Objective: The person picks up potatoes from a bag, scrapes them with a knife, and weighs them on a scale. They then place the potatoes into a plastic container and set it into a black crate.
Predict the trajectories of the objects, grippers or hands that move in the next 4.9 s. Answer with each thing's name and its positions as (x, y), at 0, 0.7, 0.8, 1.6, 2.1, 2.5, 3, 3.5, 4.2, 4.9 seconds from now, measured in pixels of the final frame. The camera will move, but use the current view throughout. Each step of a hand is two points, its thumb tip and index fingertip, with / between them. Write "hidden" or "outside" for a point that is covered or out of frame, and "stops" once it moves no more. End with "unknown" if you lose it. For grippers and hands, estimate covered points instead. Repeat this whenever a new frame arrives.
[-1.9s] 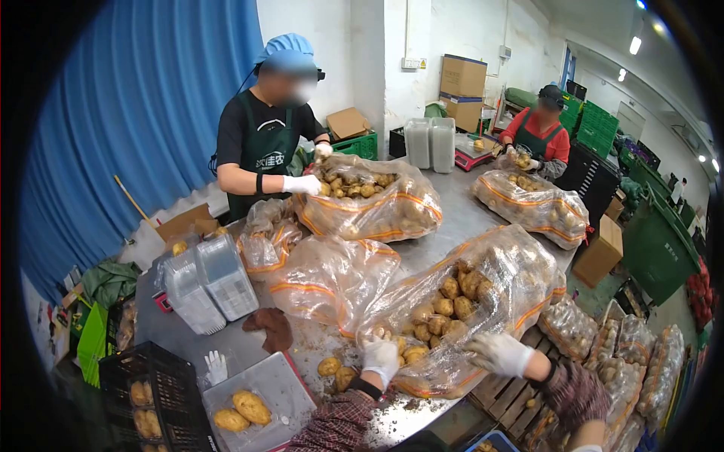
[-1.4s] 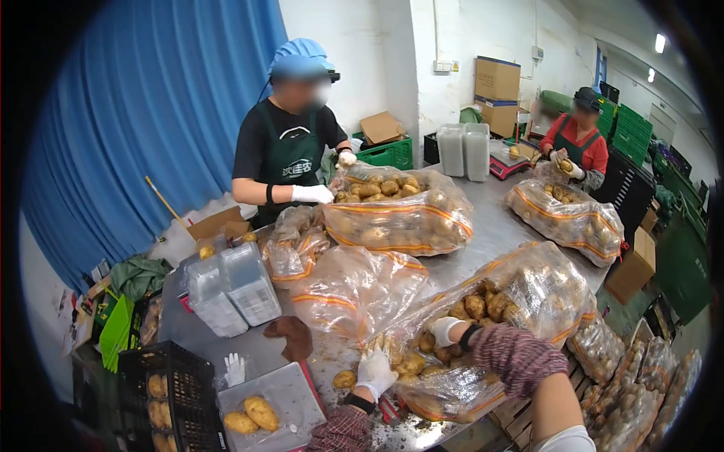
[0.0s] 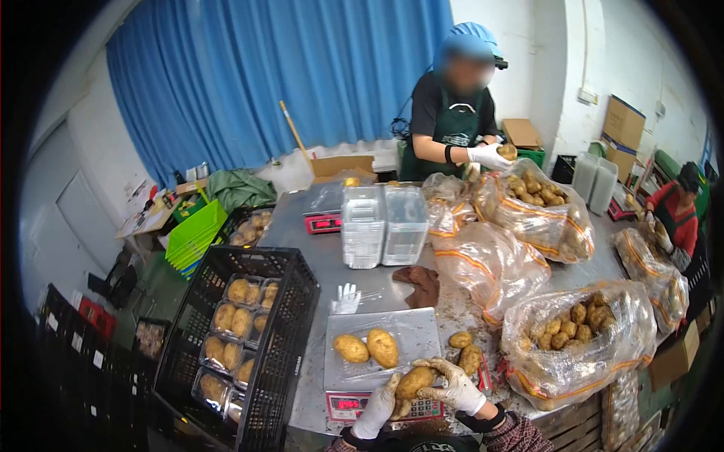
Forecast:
clear plastic clamshell container: (366, 348) (366, 348) (369, 351) (368, 346) (363, 344) (242, 268) (219, 276) (239, 283) stops
clear plastic clamshell container: hidden hidden hidden hidden hidden hidden (382, 227) (352, 236) (382, 352) (382, 352)
oval yellow potato: (414, 382) (362, 365) (362, 365) (367, 360) (363, 359) (242, 285) hidden hidden hidden hidden
large oblong potato: (469, 360) (469, 360) (469, 360) (469, 360) (469, 360) (469, 360) (469, 360) (469, 360) (465, 355) (398, 365)
left hand: (390, 374)/(414, 393) (309, 371)/(305, 362) (335, 371)/(310, 348) (334, 372)/(335, 368) (328, 366)/(331, 360) (260, 284)/(261, 268) (211, 276)/(220, 273) (225, 281)/(226, 282) (354, 386)/(344, 351) (402, 361)/(394, 342)
right hand: (417, 394)/(418, 364) (389, 301)/(394, 289) (383, 298)/(388, 288) (407, 360)/(408, 340) (412, 356)/(408, 344) (326, 307)/(325, 289) (376, 231)/(380, 226) (374, 269)/(374, 266) (456, 370)/(474, 341) (441, 357)/(438, 339)

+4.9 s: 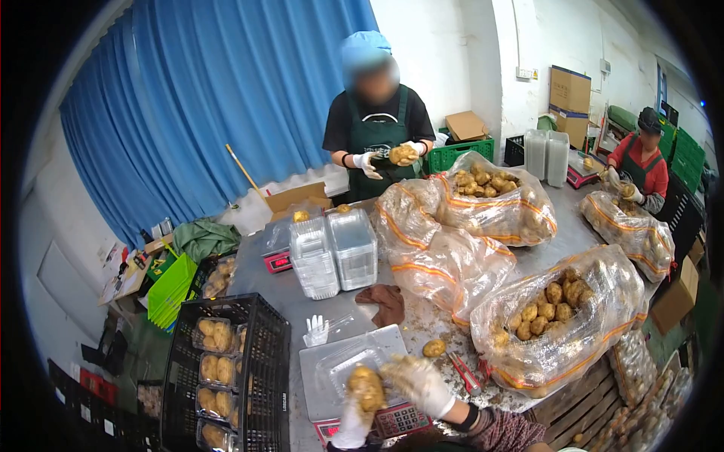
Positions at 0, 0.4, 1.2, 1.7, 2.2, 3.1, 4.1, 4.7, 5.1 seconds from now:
large oblong potato: (365, 388) (334, 376) (341, 384) stops
small yellow potato: (433, 348) (432, 346) (366, 379) stops
small round potato: hidden hidden hidden hidden (468, 330) (420, 390) (363, 357) stops
round muddy potato: hidden hidden hidden hidden hidden hidden (399, 382) (424, 393) (446, 395)
left hand: (367, 384)/(358, 367) (348, 387)/(326, 359) (350, 398)/(324, 372) (485, 383)/(482, 364) (462, 319)/(478, 318) (405, 372)/(428, 369) (394, 397)/(387, 374) (413, 396)/(415, 378) (433, 387)/(449, 382)
right hand: (403, 374)/(395, 358) (432, 351)/(431, 338) (525, 326)/(523, 324) (509, 322)/(509, 312) (536, 311)/(533, 311) (498, 295)/(497, 291) (404, 399)/(406, 366) (424, 393)/(429, 378) (451, 392)/(449, 374)

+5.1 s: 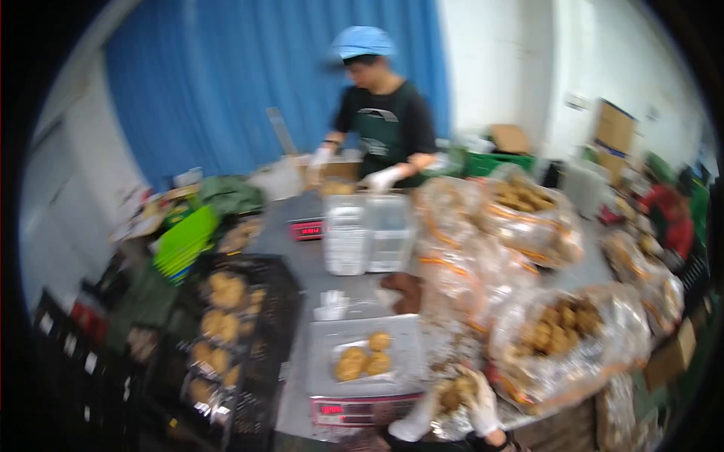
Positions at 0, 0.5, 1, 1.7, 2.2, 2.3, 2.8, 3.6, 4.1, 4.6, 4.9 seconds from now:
round muddy potato: (455, 393) (451, 395) (442, 389) (445, 397) (448, 393) (431, 385) (423, 380) (426, 375) (423, 377) (426, 381) (425, 385)
red-handled knife: (469, 374) (469, 374) (469, 374) (469, 374) (469, 374) (464, 366) (460, 377) (430, 393) (434, 389) (447, 377) (447, 372)
left hand: (443, 383)/(459, 381) (448, 381)/(457, 381) (428, 375)/(446, 379) (427, 376)/(456, 384) (434, 377)/(452, 378) (418, 371)/(444, 372) (406, 367)/(432, 367) (409, 366)/(431, 363) (403, 366)/(430, 364) (407, 367)/(437, 367) (405, 371)/(430, 370)
right hand: (463, 390)/(463, 372) (462, 388)/(456, 378) (462, 385)/(473, 359) (453, 388)/(458, 365) (463, 373)/(463, 367) (463, 370)/(469, 355) (471, 383)/(474, 374) (453, 390)/(467, 387) (450, 394)/(466, 389) (458, 386)/(472, 382) (462, 380)/(475, 377)

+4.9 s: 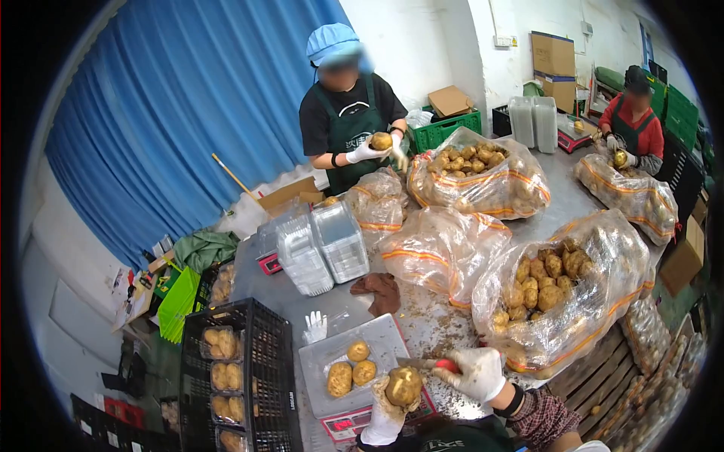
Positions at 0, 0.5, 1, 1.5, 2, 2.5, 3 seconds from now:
round muddy potato: (404, 385) (410, 383) (414, 384) (424, 392) (310, 362) (314, 366) (314, 366)
red-handled knife: (432, 364) (456, 354) (449, 364) (449, 364) (449, 364) (449, 364) hidden
left hand: (378, 378)/(406, 370) (419, 390)/(410, 368) (394, 381)/(396, 363) (409, 377)/(413, 376) (324, 374)/(313, 360) (287, 382)/(278, 369) (328, 375)/(301, 358)
right hand: (434, 376)/(450, 368) (457, 363)/(460, 348) (420, 400)/(422, 365) (425, 412)/(425, 371) (403, 363)/(400, 350) (361, 320)/(366, 308) (328, 351)/(320, 339)

